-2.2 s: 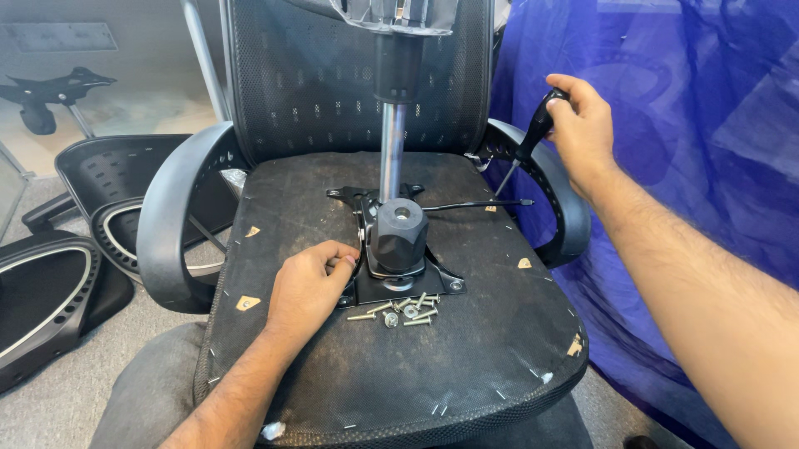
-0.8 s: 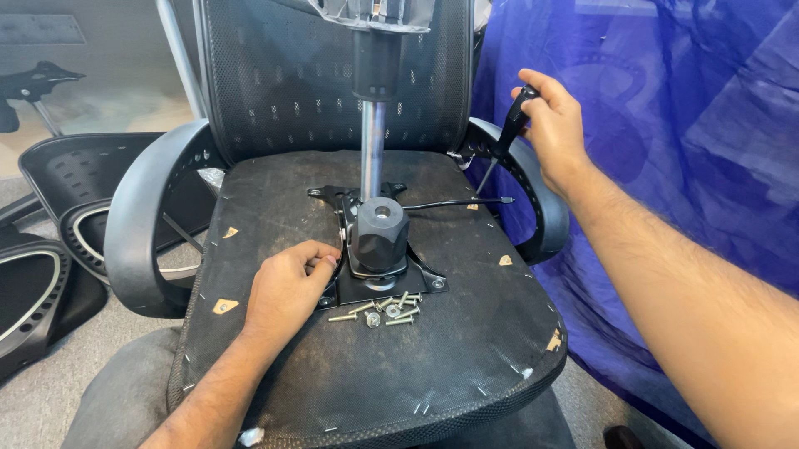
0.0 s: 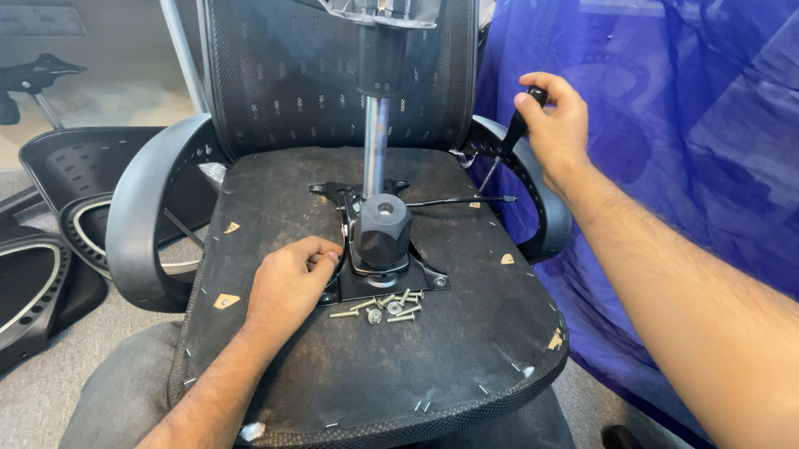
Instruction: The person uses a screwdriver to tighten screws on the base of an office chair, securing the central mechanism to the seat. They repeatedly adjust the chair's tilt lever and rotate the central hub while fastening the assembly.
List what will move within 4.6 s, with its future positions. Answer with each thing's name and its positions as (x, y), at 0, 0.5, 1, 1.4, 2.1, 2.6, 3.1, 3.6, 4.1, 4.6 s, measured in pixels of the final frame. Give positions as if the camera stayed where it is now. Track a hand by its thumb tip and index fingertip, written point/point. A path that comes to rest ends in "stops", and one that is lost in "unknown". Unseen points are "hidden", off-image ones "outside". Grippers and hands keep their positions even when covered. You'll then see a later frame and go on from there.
right hand: (521, 99)/(520, 81) (520, 103)/(522, 76) (524, 98)/(525, 75) (524, 101)/(527, 77) (524, 110)/(534, 88) (524, 105)/(531, 84) (534, 104)/(541, 83) (527, 101)/(532, 86) (533, 101)/(539, 80) (534, 104)/(540, 87)

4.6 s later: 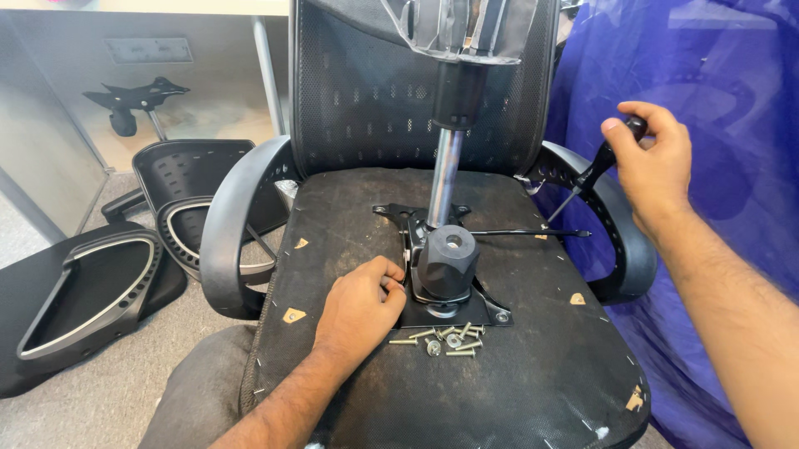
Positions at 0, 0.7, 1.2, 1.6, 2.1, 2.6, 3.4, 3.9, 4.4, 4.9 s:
black-handled screwdriver: (594, 170) (583, 161) (636, 138) (576, 216) (580, 220) (593, 217) stops
right hand: (616, 126)/(624, 107) (583, 142)/(612, 96) (636, 95)/(651, 70) (532, 214)/(545, 209) (547, 224)/(542, 217) (538, 216)/(541, 212) (541, 222)/(543, 217) (537, 219)/(548, 208) (543, 221)/(542, 213) (547, 221)/(545, 212)

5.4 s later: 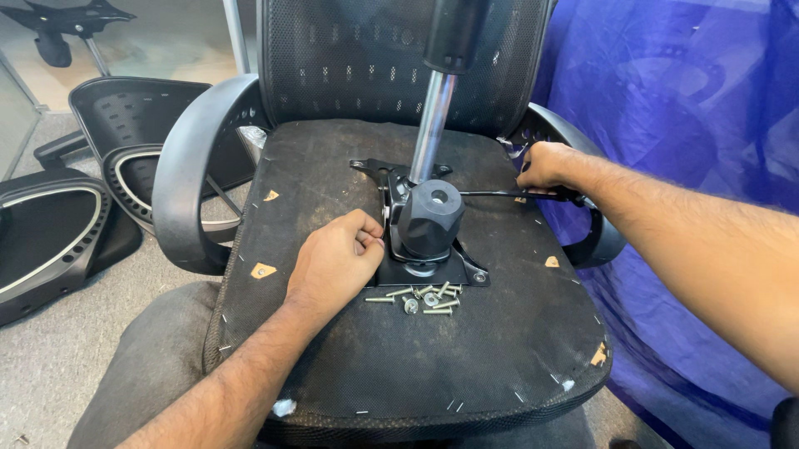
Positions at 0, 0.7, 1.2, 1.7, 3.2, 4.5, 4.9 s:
black-handled screwdriver: (568, 193) (564, 196) (568, 197) (565, 196) (564, 195) (597, 201) (547, 342)
silver screw: hidden hidden hidden hidden hidden (507, 149) (457, 279)
right hand: (523, 185)/(531, 185) (523, 191)/(522, 187) (519, 186)/(529, 185) (520, 192)/(521, 186) (522, 188)/(524, 185) (529, 150)/(523, 153) (471, 281)/(471, 281)

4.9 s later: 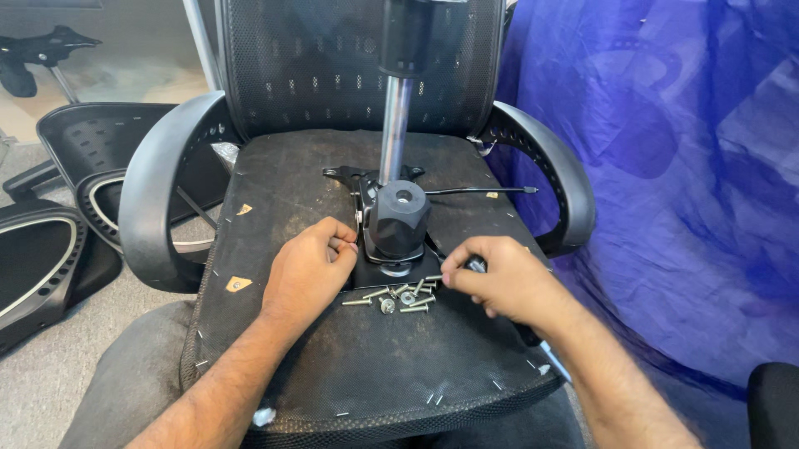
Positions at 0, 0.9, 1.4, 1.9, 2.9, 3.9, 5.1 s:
black-handled screwdriver: (524, 332) (437, 322) (554, 357) (549, 328) (319, 263) (312, 271) (304, 268)
silver screw: (434, 277) (397, 325) stops
left hand: (347, 248)/(348, 241) (331, 283)/(334, 276) (323, 279)/(326, 265) (327, 268)/(327, 246) (325, 278)/(328, 266) (321, 285)/(325, 271) (314, 281)/(317, 268)
right hand: (446, 278)/(448, 278) (404, 338)/(408, 323) (469, 278)/(471, 284) (512, 209)/(493, 223) (384, 92)/(407, 69) (368, 77)/(387, 70) (368, 76)/(389, 71)

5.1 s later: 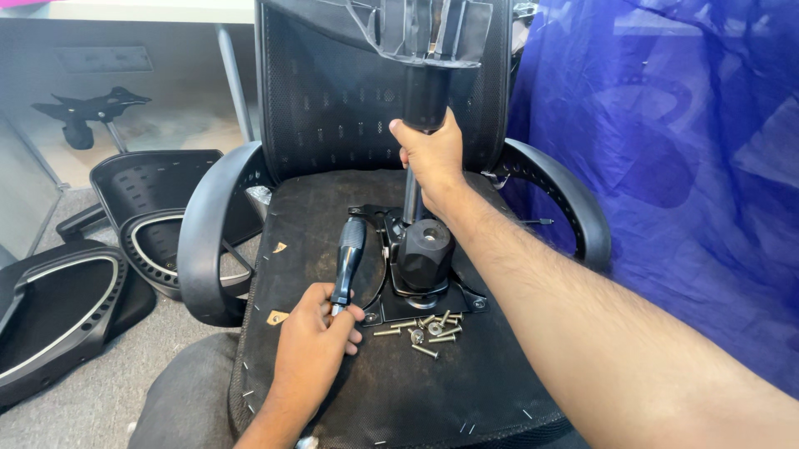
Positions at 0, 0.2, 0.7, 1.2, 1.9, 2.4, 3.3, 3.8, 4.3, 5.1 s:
black-handled screwdriver: (340, 299) (339, 298) (340, 298) (344, 299) (337, 294) (333, 301) (322, 306) stops
black tilt tension knob: (426, 253) (426, 253) (426, 253) (426, 253) (429, 253) (427, 249) (442, 243) (427, 247) stops
left hand: (347, 311)/(348, 299) (347, 313)/(349, 300) (348, 312)/(349, 297) (350, 312)/(350, 298) (343, 311)/(328, 282) (338, 315)/(325, 275) (418, 255)/(410, 235) (433, 273)/(403, 224) (408, 260)/(401, 238) (406, 295)/(389, 250)
right hand: (392, 124)/(411, 119) (390, 125)/(408, 118) (465, 223)/(455, 217) (429, 341)/(430, 326) (450, 269)/(437, 204) (449, 224)/(459, 234) (455, 254)/(440, 204) (466, 258)/(428, 213) (428, 251)/(427, 214) (425, 262)/(413, 207)

